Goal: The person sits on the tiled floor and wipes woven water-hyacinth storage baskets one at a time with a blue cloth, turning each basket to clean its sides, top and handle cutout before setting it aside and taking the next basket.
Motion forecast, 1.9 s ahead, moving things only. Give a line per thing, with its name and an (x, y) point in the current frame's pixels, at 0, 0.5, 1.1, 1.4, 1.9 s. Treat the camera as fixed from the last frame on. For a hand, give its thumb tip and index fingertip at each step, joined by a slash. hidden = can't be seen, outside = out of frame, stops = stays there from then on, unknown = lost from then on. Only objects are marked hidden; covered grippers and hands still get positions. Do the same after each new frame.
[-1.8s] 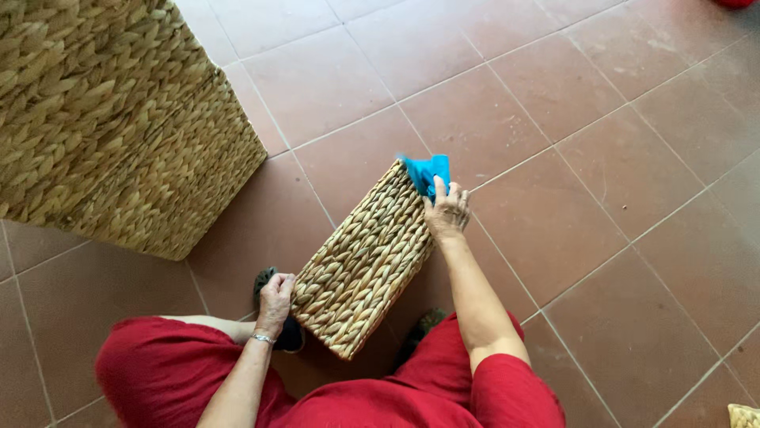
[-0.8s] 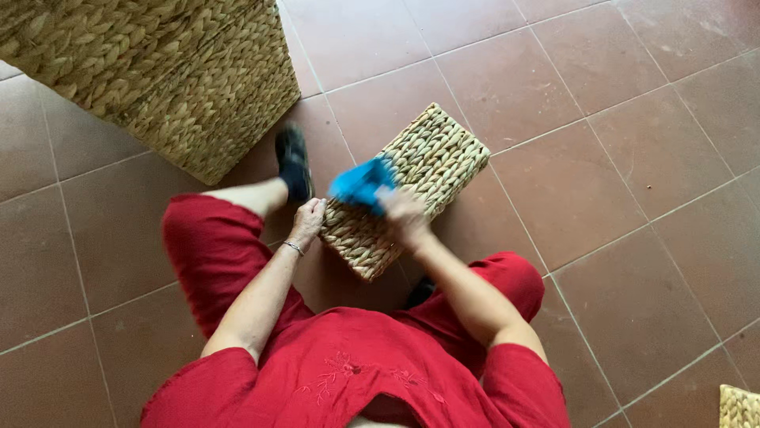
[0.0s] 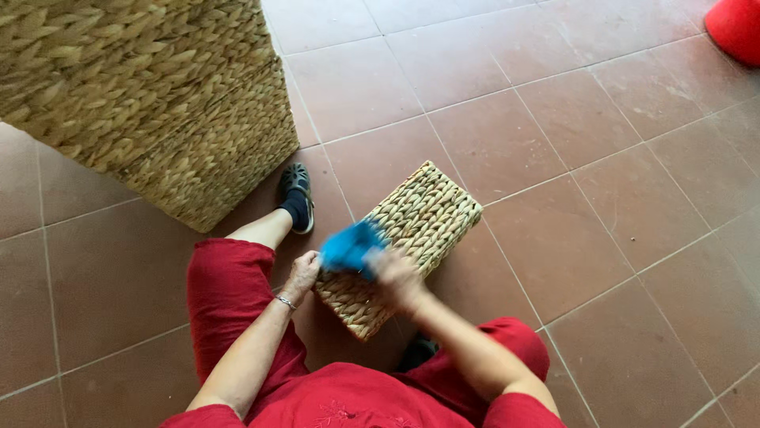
small rectangular woven basket: (398, 246) (388, 257) (393, 254) (391, 255) (394, 261)
blue cloth: (353, 248) (444, 187) (386, 226) (428, 203) (420, 205)
left hand: (329, 248)/(331, 256) (334, 254)/(333, 274) (337, 247)/(338, 252) (338, 247)/(342, 264) (337, 251)/(342, 263)
right hand: (381, 272)/(374, 250) (450, 212)/(451, 190) (421, 239)/(412, 225) (431, 232)/(431, 218) (442, 230)/(440, 215)

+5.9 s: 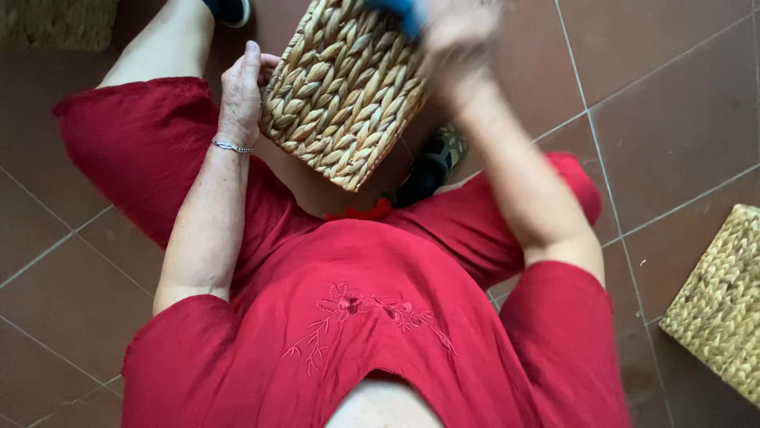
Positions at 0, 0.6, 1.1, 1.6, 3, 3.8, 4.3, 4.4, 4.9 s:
small rectangular woven basket: (359, 65) (381, 52) (401, 47) outside outside outside outside outside outside
blue cloth: (398, 12) outside outside outside outside outside outside outside outside
left hand: (251, 45)/(279, 64) (267, 61)/(287, 79) outside/(335, 17) (301, 6)/(314, 8) outside outside (235, 2)/(269, 8) outside/(262, 3) outside

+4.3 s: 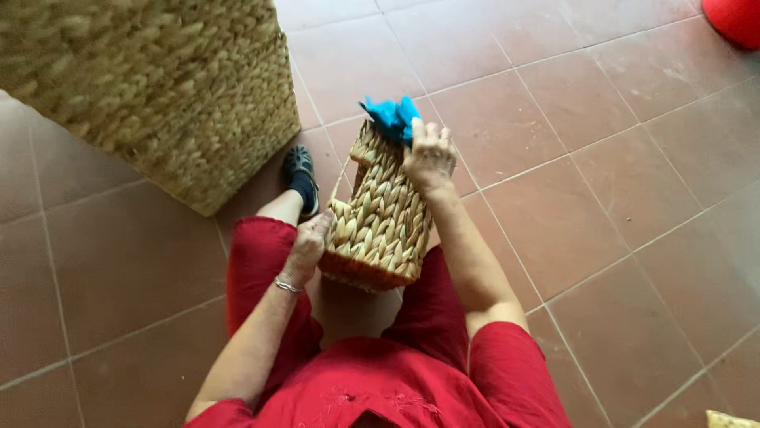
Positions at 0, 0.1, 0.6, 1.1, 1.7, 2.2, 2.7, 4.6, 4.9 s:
blue cloth: (393, 118) (385, 130) (377, 156) (356, 232) (369, 184) (371, 138) (344, 215) hidden (367, 249)
left hand: (327, 214)/(343, 220) (326, 210)/(341, 217) (333, 213)/(348, 215) (326, 209)/(339, 216) (324, 214)/(336, 218) (312, 216)/(332, 220) (305, 215)/(314, 208) (315, 218)/(339, 227) (318, 218)/(340, 226)
right hand: (410, 149)/(413, 124) (407, 165)/(403, 139) (415, 179)/(409, 157) (394, 259)/(378, 232) (397, 213)/(392, 187) (400, 166)/(395, 138) (381, 224)/(366, 207) unknown

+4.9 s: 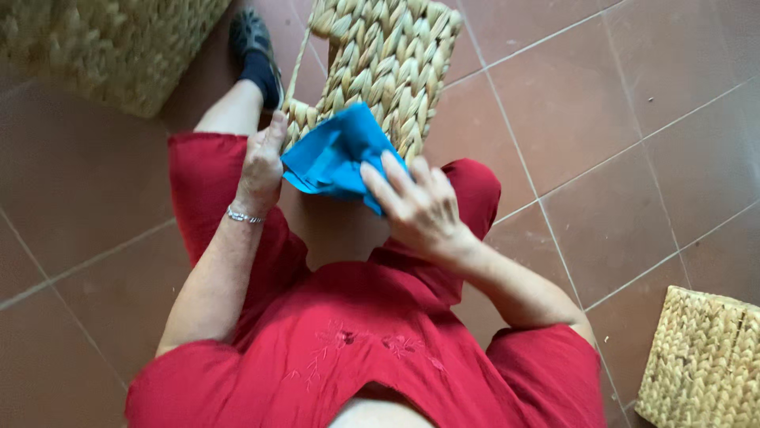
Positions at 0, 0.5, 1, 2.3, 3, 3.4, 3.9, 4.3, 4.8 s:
small rectangular woven basket: (370, 89) (362, 94) (363, 104) (374, 73) (371, 120) (361, 111) (353, 118) (356, 114) (351, 118)
blue cloth: (341, 157) (332, 90) outside (422, 122) (338, 96) (318, 123) (383, 29) (310, 141) (373, 35)
left hand: (278, 115)/(308, 124) (262, 116)/(289, 112) (280, 129)/(309, 132) (294, 98)/(302, 95) (291, 151)/(291, 159) (282, 138)/(289, 147) (286, 146)/(286, 156) (284, 149)/(288, 149) (282, 136)/(286, 149)
right hand: (386, 190)/(368, 164) (375, 132)/(362, 94) (435, 36)/outside (419, 155)/(432, 120) (383, 116)/(368, 100) (359, 151)/(338, 132) (406, 78)/(397, 49) (355, 141)/(344, 133) (373, 88)/(382, 53)

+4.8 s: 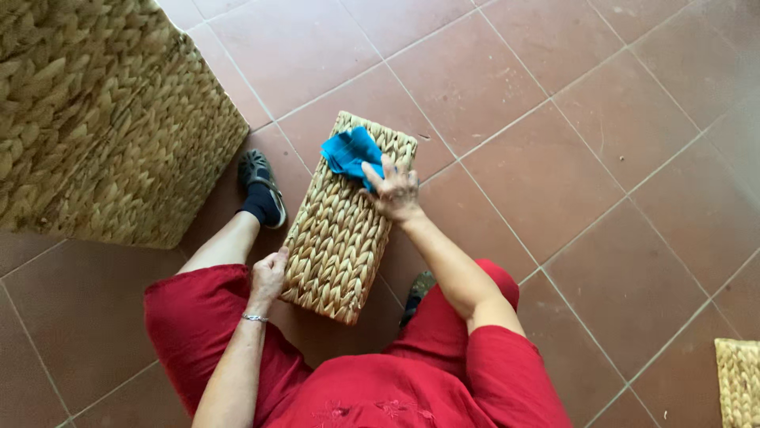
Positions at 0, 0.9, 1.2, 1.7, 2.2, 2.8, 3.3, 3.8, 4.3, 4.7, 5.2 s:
small rectangular woven basket: (347, 220) (344, 221) (347, 220) (345, 221) (349, 217) (350, 212) (343, 216) (348, 210) (349, 201) (349, 208) (347, 227)
blue cloth: (354, 155) (356, 157) (330, 191) (360, 149) (302, 271) (299, 277) (358, 142) (315, 213) (303, 264) (355, 157) (305, 311)
left hand: (287, 245)/(291, 256) (283, 245)/(292, 256) (282, 245)/(290, 260) (282, 244)/(290, 254) (281, 249)/(290, 256) (270, 240)/(287, 252) (287, 241)/(291, 256) (287, 239)/(293, 254) (274, 235)/(287, 249) (275, 250)/(290, 261) (263, 258)/(287, 267)
right hand: (360, 194)/(363, 166) (372, 190)/(380, 154) (363, 215)/(348, 197) (387, 176)/(374, 157) (344, 261)/(324, 254) (340, 284)/(318, 271) (380, 172)/(371, 158) (361, 214)/(338, 204) (341, 268)/(320, 257) (386, 184)/(378, 160) (342, 307)/(321, 297)

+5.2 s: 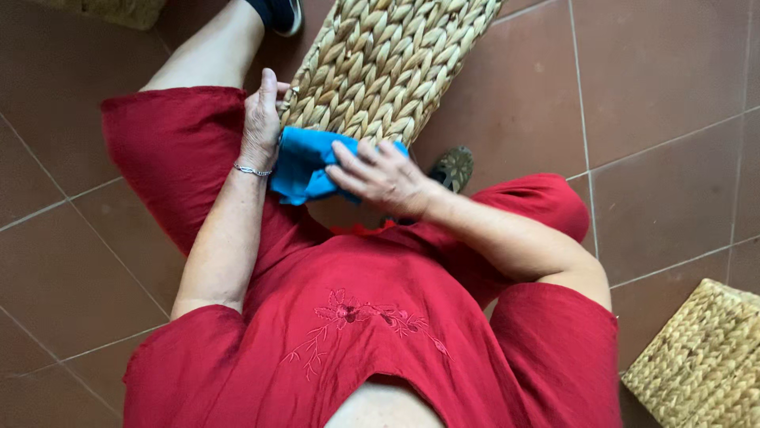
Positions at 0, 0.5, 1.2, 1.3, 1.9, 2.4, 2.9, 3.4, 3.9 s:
small rectangular woven basket: (386, 59) (383, 68) (388, 55) (377, 11) (377, 11) (377, 11) (377, 11) (386, 28) (382, 27)
blue cloth: (315, 165) (385, 94) outside outside outside (316, 83) (336, 43) outside (320, 82)
left hand: (266, 74)/(296, 93) (274, 77)/(297, 93) (290, 75)/(291, 83) (303, 72)/(296, 60) (531, 379)/(555, 380) (531, 412)/(548, 406) (308, 36)/(312, 37) (285, 46)/(291, 57) (270, 54)/(281, 75)

